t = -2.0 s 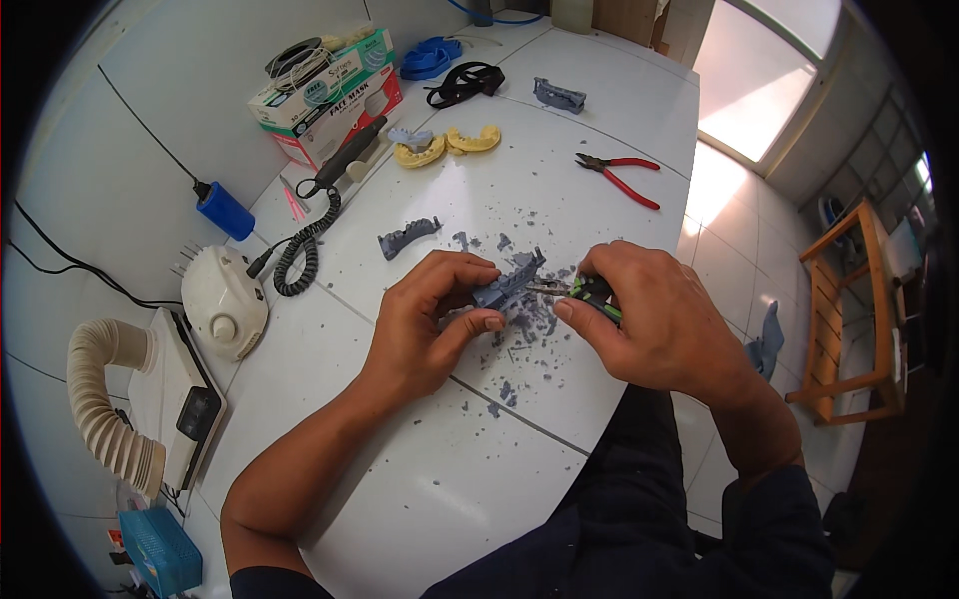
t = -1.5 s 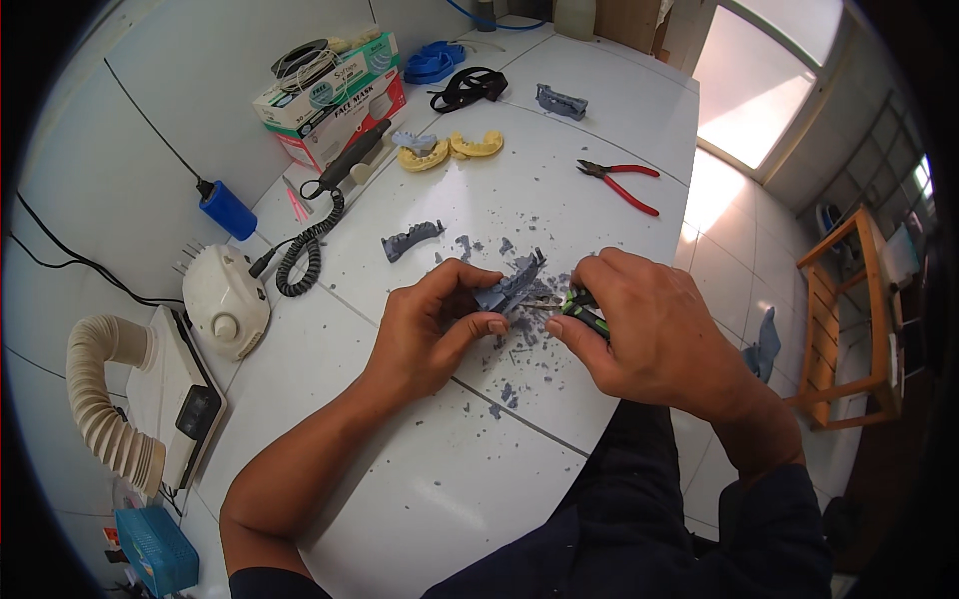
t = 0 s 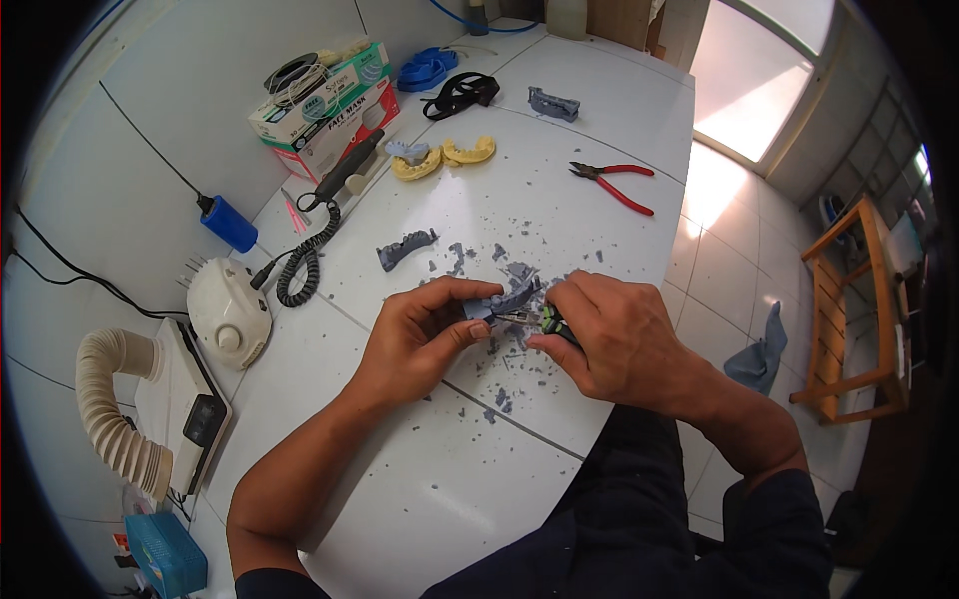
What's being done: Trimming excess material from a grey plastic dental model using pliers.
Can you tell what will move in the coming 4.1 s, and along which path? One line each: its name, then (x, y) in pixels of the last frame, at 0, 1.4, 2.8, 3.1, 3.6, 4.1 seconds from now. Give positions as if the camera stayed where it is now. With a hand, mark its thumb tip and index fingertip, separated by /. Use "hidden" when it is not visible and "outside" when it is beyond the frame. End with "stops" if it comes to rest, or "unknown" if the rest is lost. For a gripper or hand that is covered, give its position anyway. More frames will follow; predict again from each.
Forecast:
grey plastic dental model: (501, 302) (491, 288) (471, 299) (464, 293) (438, 280) (432, 292)
green and black pliers: (550, 320) (549, 298) (496, 334) (485, 338) (486, 328) (510, 327)
left hand: (485, 330)/(496, 293) (456, 291)/(494, 294) (455, 281)/(461, 300) (444, 279)/(450, 296) (406, 262)/(444, 261) (396, 265)/(444, 275)
right hand: (537, 344)/(569, 316) (540, 335)/(554, 279) (484, 357)/(517, 333) (480, 358)/(511, 339) (472, 350)/(510, 329) (498, 352)/(526, 304)

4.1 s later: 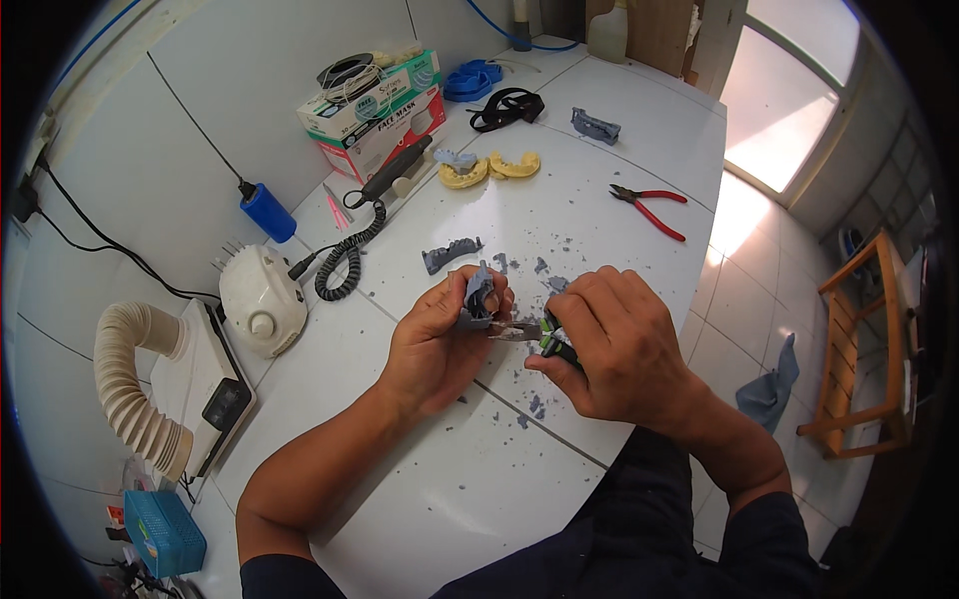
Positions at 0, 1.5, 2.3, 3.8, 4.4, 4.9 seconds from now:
grey plastic dental model: (478, 297) (520, 319) (512, 330) (509, 312) (516, 320) (507, 312)
green and black pliers: (550, 335) (594, 351) (582, 360) (593, 343) (583, 343) (614, 315)
left hand: (446, 268)/(491, 282) (525, 329)/(501, 297) (519, 336)/(506, 306) (511, 312)/(495, 291) (519, 332)/(506, 306) (509, 317)/(494, 290)
right hand: (536, 359)/(567, 315) (571, 367)/(602, 343) (556, 376)/(594, 362) (570, 359)/(605, 345) (565, 357)/(598, 358) (595, 324)/(616, 341)

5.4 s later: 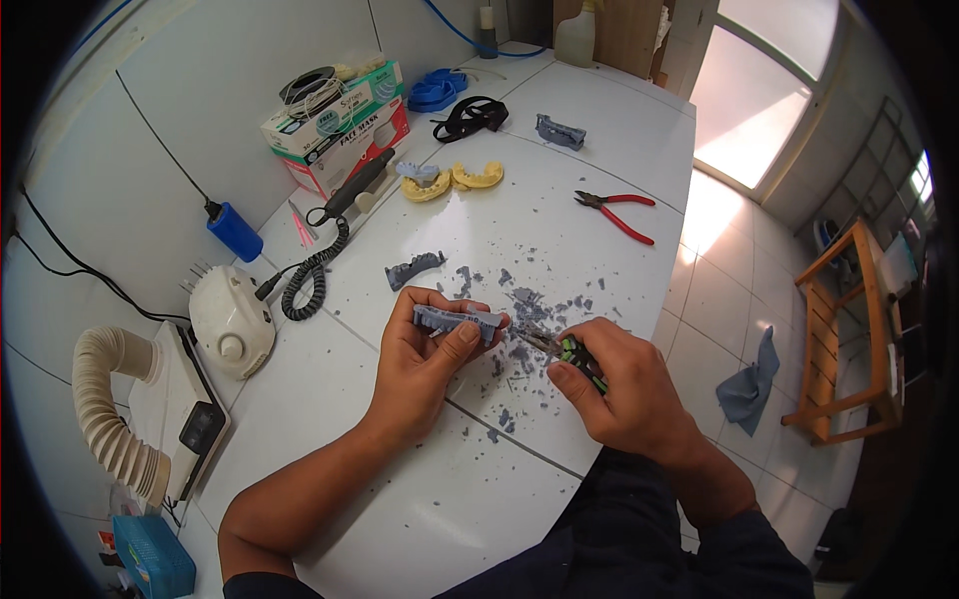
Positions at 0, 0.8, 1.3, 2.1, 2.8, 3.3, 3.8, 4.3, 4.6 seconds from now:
grey plastic dental model: (457, 320) (462, 330) (466, 338) (469, 345) (473, 350) (476, 354) (473, 353) (467, 332) (463, 330)
left hand: (471, 323)/(452, 306) (486, 337)/(455, 318) (488, 344)/(460, 329) (490, 348)/(465, 334) (495, 356)/(472, 338) (493, 361)/(472, 343) (490, 359)/(469, 344) (482, 335)/(465, 320) (479, 334)/(460, 317)
right hand: (555, 368)/(571, 352) (547, 361)/(566, 373) (544, 360)/(568, 378) (546, 365)/(578, 384) (553, 366)/(583, 387) (544, 370)/(583, 391) (539, 374)/(575, 392) (548, 362)/(569, 372) (553, 360)/(571, 374)

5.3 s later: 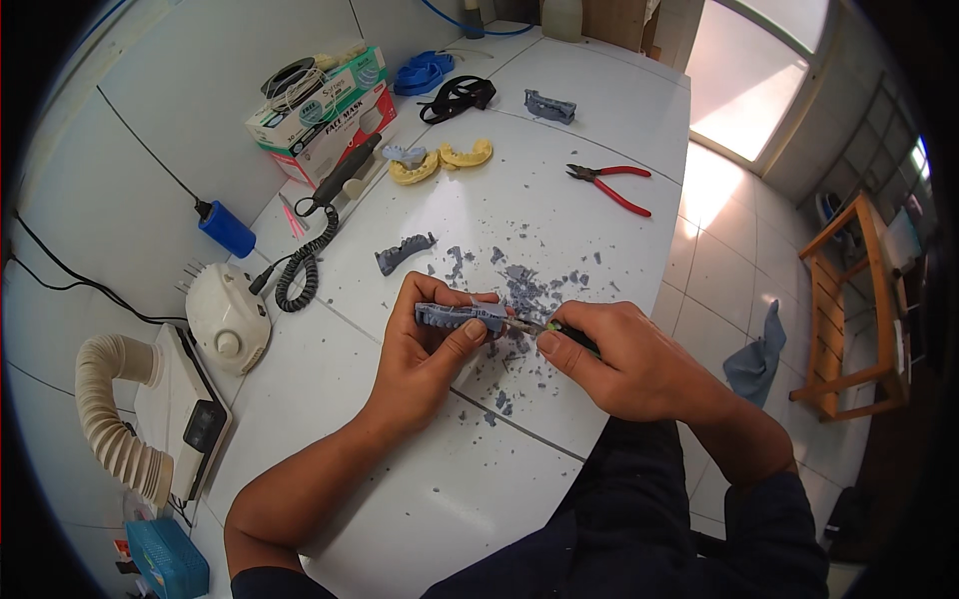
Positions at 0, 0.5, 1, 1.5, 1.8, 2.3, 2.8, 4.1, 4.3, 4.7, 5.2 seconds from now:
grey plastic dental model: (460, 316) (465, 333) (466, 333) (470, 323) (461, 314) (464, 315) (459, 313) (467, 337) (470, 341) (460, 336) (460, 324)
green and black pliers: (557, 329) (553, 339) (553, 338) (562, 335) (570, 338) (557, 333) (559, 337) (545, 345) (545, 347) (529, 345) (550, 332)
left hand: (483, 324)/(458, 301) (486, 337)/(458, 325) (482, 336)/(455, 325) (483, 327)/(471, 309) (456, 312)/(462, 298) (466, 318)/(460, 300) (481, 325)/(449, 308) (478, 344)/(451, 344) (485, 345)/(456, 346) (480, 342)/(448, 344) (480, 340)/(440, 325)
right hand: (544, 342)/(568, 357) (533, 352)/(572, 363) (533, 355)/(573, 362) (556, 348)/(574, 356) (564, 353)/(579, 356) (547, 349)/(563, 356) (544, 357)/(575, 353) (526, 369)/(564, 357) (526, 367)/(561, 360) (508, 365)/(545, 358) (527, 356)/(566, 341)

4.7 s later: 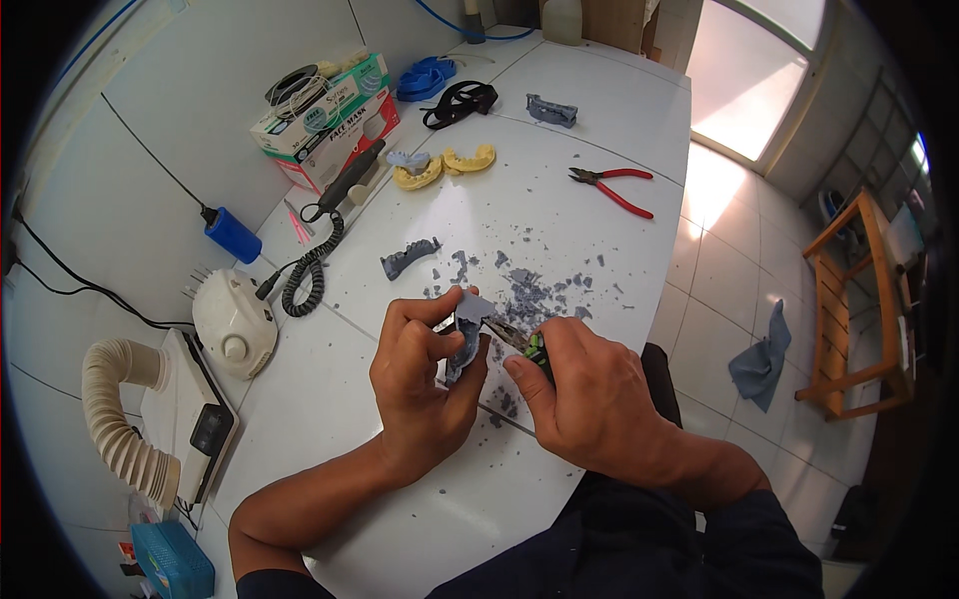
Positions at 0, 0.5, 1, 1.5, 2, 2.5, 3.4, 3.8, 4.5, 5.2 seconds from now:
grey plastic dental model: (466, 338) (466, 327) (471, 321) (473, 332) (476, 330) (479, 344) (465, 333) (465, 314) (454, 303) (465, 298)
green and black pliers: (535, 347) (558, 332) (560, 331) (552, 340) (543, 348) (530, 354) (533, 350) (567, 347) (567, 339) (540, 338)
left hand: (486, 345)/(455, 347) (486, 342)/(447, 328) (487, 336)/(453, 317) (493, 345)/(456, 334) (487, 345)/(458, 335) (476, 354)/(467, 350) (484, 343)/(455, 332) (483, 326)/(450, 301) (466, 307)/(455, 280) (448, 289)/(448, 264)
right hand: (514, 367)/(550, 360) (533, 358)/(572, 342) (546, 361)/(565, 336) (533, 366)/(559, 348) (531, 374)/(545, 331) (513, 382)/(535, 339) (519, 375)/(548, 357) (557, 378)/(567, 340) (552, 368)/(563, 324) (529, 362)/(543, 319)

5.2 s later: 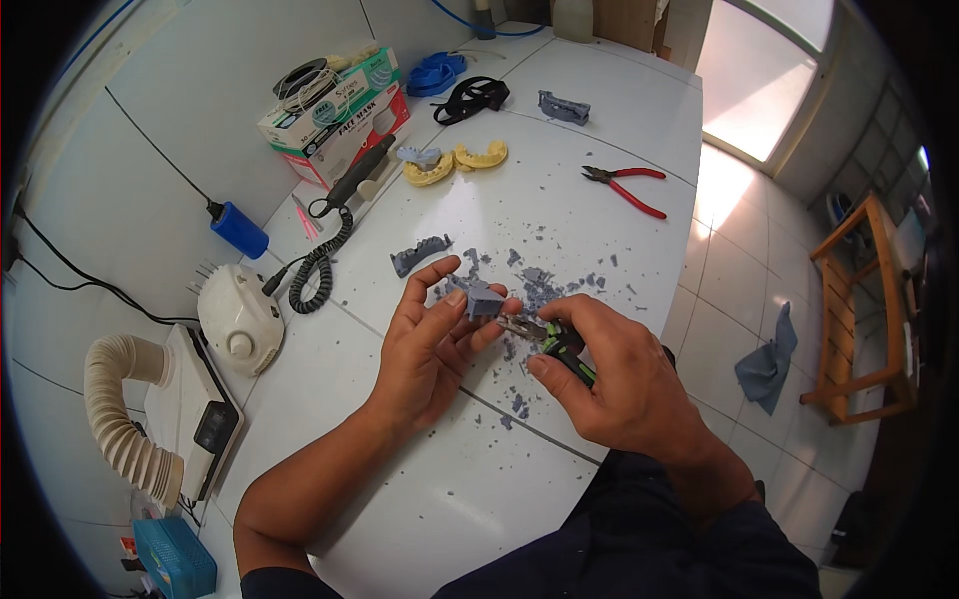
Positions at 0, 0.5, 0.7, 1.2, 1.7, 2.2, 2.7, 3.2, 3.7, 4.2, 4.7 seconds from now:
grey plastic dental model: (475, 297) (472, 296) (476, 296) (487, 298) (480, 283) (486, 309) (533, 353) (535, 351) (485, 317) (478, 303) (483, 297)
green and black pliers: (556, 340) (565, 343) (567, 345) (585, 251) (588, 254) (588, 254) (588, 254) (588, 254) (588, 254) hidden hidden
red-handled side cutters: (620, 183) (620, 183) (620, 183) (620, 183) (625, 182) (662, 178) (677, 331) (634, 393) (616, 247) (524, 222) (509, 232)
left hand: (459, 288)/(458, 262) (452, 283)/(453, 260) (456, 282)/(454, 260) (463, 285)/(458, 253) (469, 290)/(477, 254) (482, 318)/(489, 296) (530, 365)/(538, 338) (531, 361)/(544, 345) (463, 288)/(516, 312) (457, 290)/(501, 301) (473, 300)/(503, 305)
right hand: (541, 363)/(555, 319) (549, 369)/(565, 320) (555, 369)/(569, 320) (584, 253)/(587, 227) (643, 204)/(646, 172) (665, 187)/(669, 140) (729, 402)/(788, 167) (664, 468)/(786, 283) (705, 248)/(663, 88) (587, 226)/(577, 89) (569, 248)/(552, 103)

